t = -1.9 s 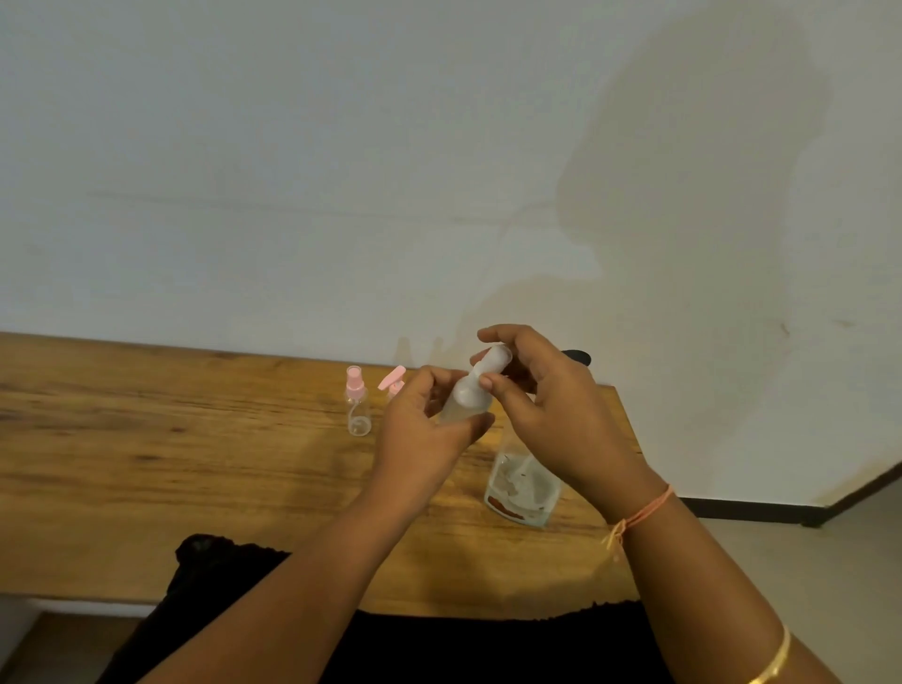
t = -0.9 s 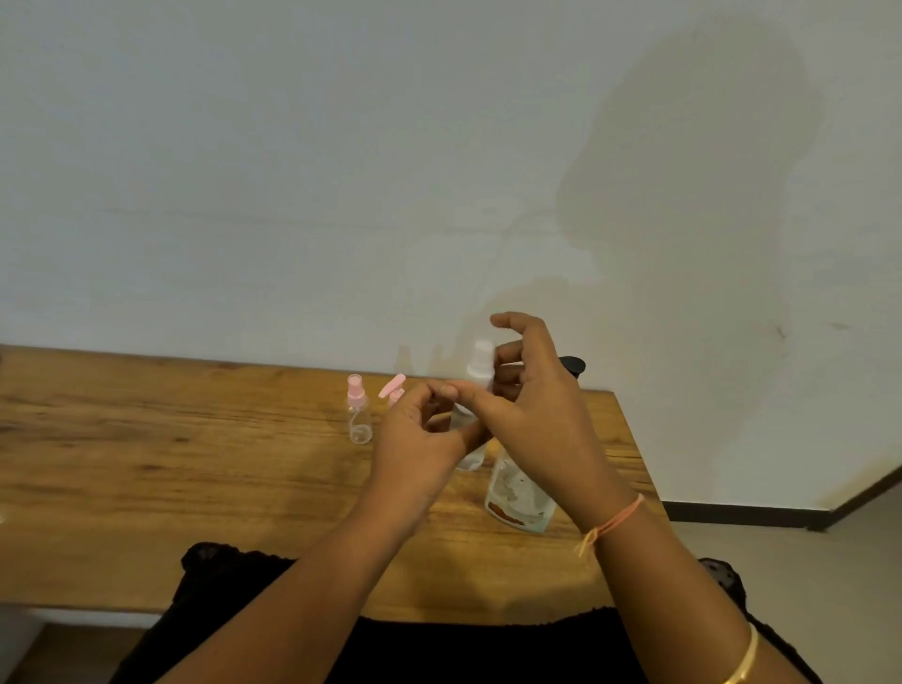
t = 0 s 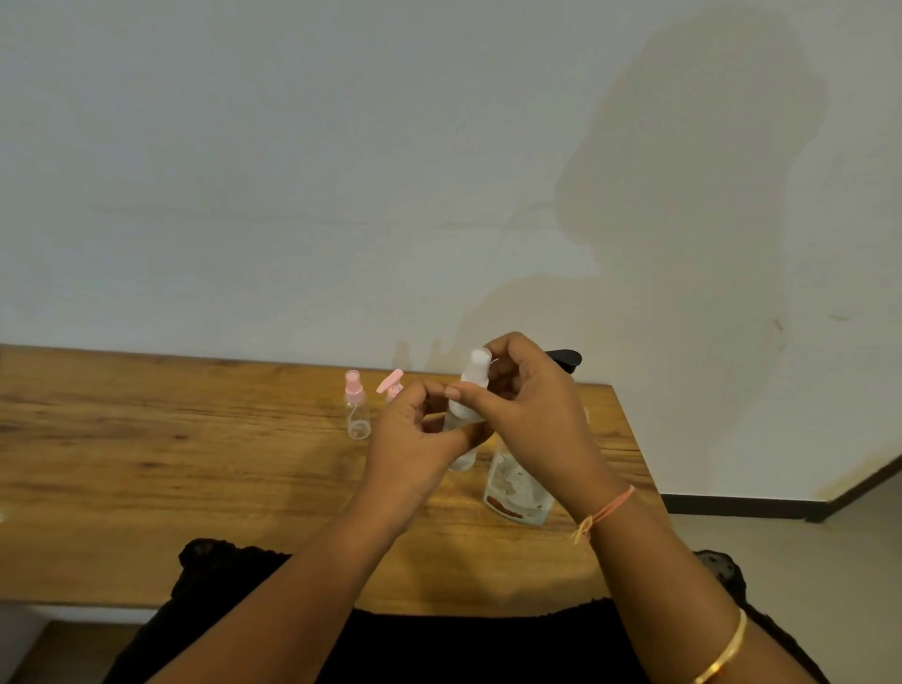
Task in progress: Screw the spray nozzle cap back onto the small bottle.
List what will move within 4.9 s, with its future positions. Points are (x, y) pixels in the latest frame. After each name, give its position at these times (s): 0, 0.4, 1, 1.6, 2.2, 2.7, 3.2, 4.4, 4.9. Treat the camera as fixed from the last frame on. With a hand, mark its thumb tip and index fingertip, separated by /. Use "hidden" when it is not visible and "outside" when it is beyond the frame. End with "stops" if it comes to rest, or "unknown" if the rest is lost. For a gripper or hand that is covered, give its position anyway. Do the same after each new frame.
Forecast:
small clear spray bottle: (462, 416) (468, 414) (468, 414) (466, 408) (464, 408) (462, 409) (455, 412) (447, 414) (445, 412)
white spray nozzle cap: (478, 368) (479, 363) (480, 364) (478, 357) (471, 357) (474, 362) (464, 365) (455, 395) (453, 392)
left hand: (490, 419)/(470, 396) (497, 421)/(473, 392) (494, 421)/(476, 389) (490, 417)/(477, 379) (486, 422)/(479, 380) (483, 418)/(477, 378) (477, 418)/(473, 381) (407, 450)/(396, 424) (406, 446)/(393, 421)
right hand: (445, 380)/(467, 355) (463, 382)/(460, 353) (455, 379)/(468, 363) (458, 368)/(453, 348) (458, 377)/(444, 350) (457, 378)/(447, 369) (450, 378)/(436, 366) (450, 411)/(459, 393) (443, 410)/(458, 392)

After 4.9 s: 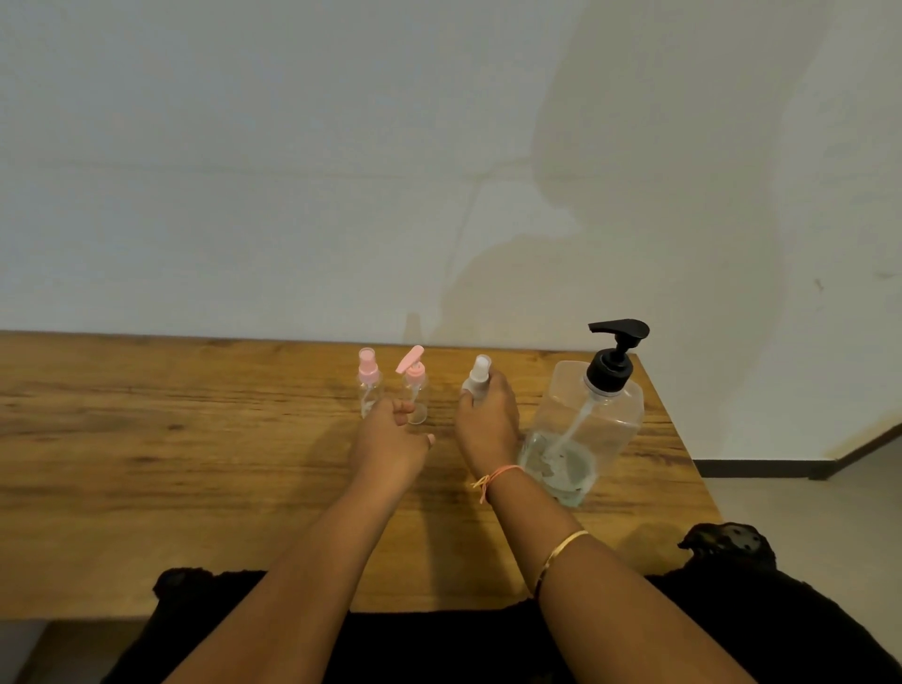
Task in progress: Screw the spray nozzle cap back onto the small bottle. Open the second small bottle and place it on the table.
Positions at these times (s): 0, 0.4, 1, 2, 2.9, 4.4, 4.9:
small clear pump bottle: (416, 401) (416, 401) (419, 396) (498, 426) (511, 423) (478, 423) (476, 420)
pink pump cap with tube: (414, 368) (414, 368) (416, 367) (538, 404) (534, 380) (530, 428) (530, 427)
left hand: (431, 431)/(415, 404) (433, 416)/(406, 390) (434, 393)/(414, 374) (531, 411)/(510, 399) (540, 431)/(530, 395) (507, 431)/(503, 397) (501, 433)/(499, 397)
right hand: (468, 389)/(482, 368) (467, 437)/(483, 398) (502, 447)/(492, 396) (498, 402)/(517, 386) (507, 388)/(505, 374) (496, 417)/(511, 416) (487, 424)/(502, 377)

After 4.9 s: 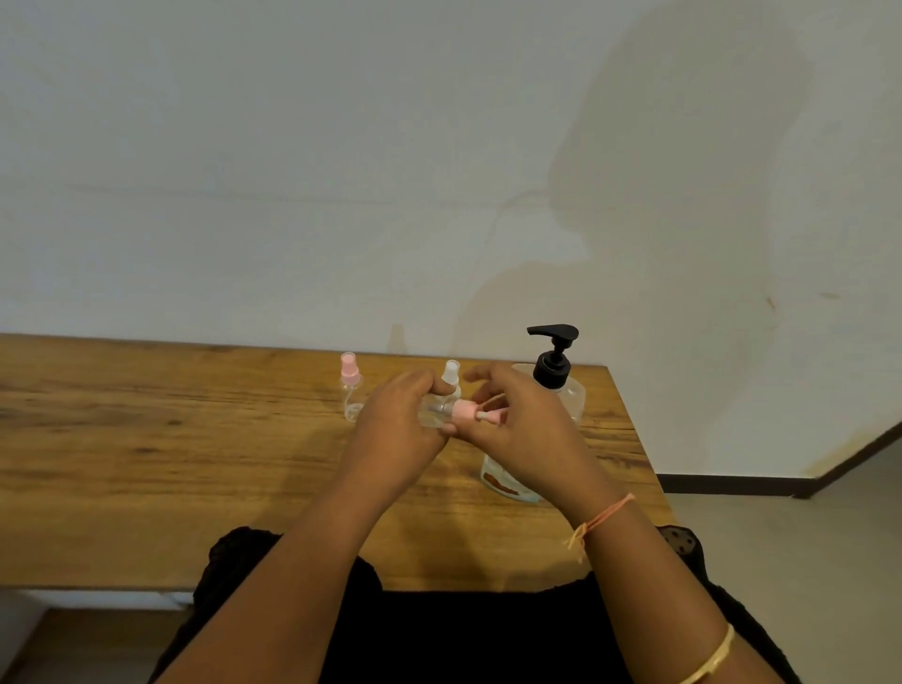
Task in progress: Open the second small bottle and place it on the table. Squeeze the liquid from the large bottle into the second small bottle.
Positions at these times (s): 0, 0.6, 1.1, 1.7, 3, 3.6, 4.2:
small clear pump bottle: (433, 410) (403, 394) (383, 393) (393, 395) (489, 349) (496, 345) (485, 342)
pink pump cap with tube: (469, 412) (505, 415) (451, 478) (451, 480) (467, 484) stops
left hand: (456, 424)/(454, 392) (413, 388)/(402, 375) (396, 397)/(378, 372) (404, 403)/(388, 376) (522, 359)/(502, 303) (544, 362)/(520, 312) (513, 359)/(488, 314)
right hand: (439, 412)/(457, 374) (491, 407)/(497, 411) (449, 469)/(459, 476) (444, 470)/(458, 467) (569, 308)/(543, 325) (568, 295)/(539, 311) (561, 308)/(540, 320)

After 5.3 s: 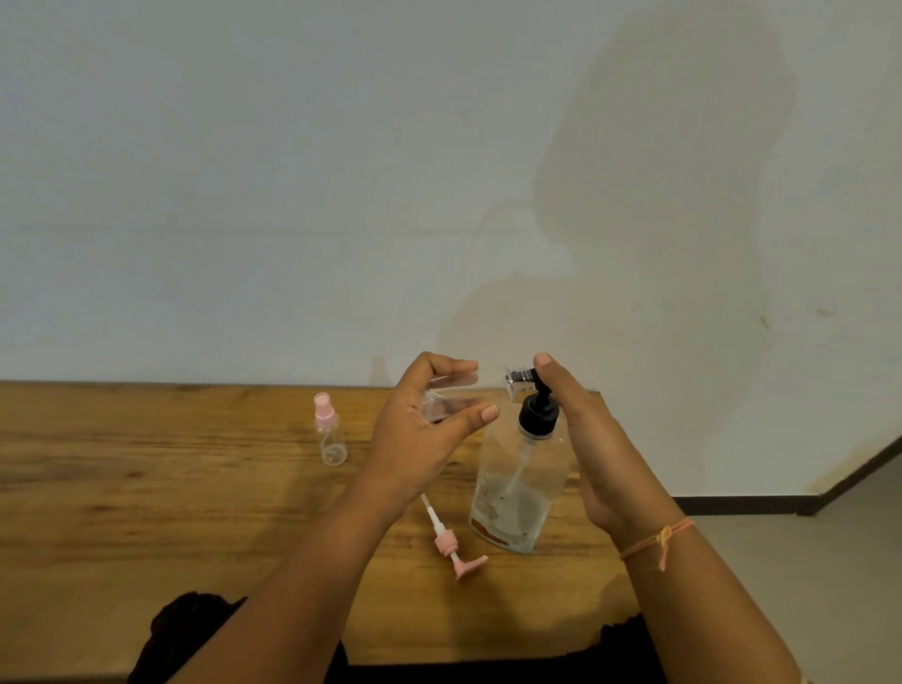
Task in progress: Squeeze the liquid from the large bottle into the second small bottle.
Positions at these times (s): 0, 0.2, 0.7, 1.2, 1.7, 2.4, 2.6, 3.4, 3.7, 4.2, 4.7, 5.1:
left hand: (496, 407)/(477, 370) (499, 412)/(477, 376) (500, 411)/(475, 378) (509, 414)/(475, 380) (499, 414)/(473, 383) (499, 412)/(477, 377) (499, 418)/(474, 384) (499, 420)/(478, 387) (500, 416)/(481, 378) (503, 419)/(492, 367) stops
right hand: (541, 355)/(526, 377) (528, 350)/(501, 377) (534, 357)/(504, 374) (541, 352)/(504, 375) (541, 356)/(498, 384) (546, 350)/(497, 378) (530, 364)/(500, 392) (533, 358)/(501, 386) (540, 351)/(498, 381) (550, 348)/(512, 375) (537, 355)/(503, 390) (534, 357)/(509, 381)

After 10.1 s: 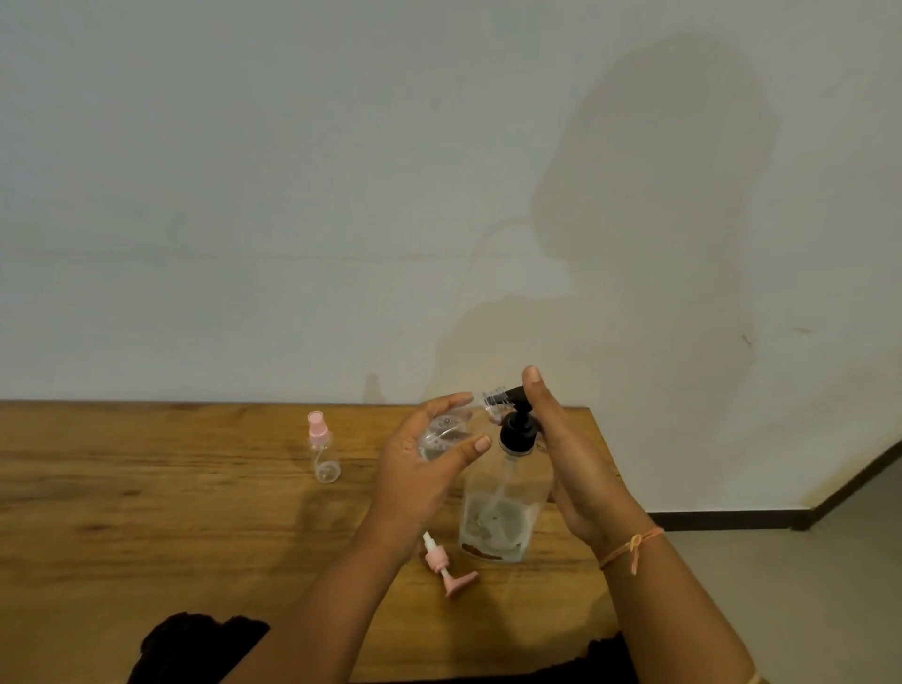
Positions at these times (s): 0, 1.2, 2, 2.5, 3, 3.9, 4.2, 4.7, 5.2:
right hand: (525, 371)/(483, 394) (511, 387)/(485, 409) (516, 377)/(479, 405) (508, 387)/(489, 413) (508, 382)/(488, 408) (508, 383)/(487, 413) (520, 368)/(481, 401) (512, 378)/(479, 406) (513, 394)/(494, 416)

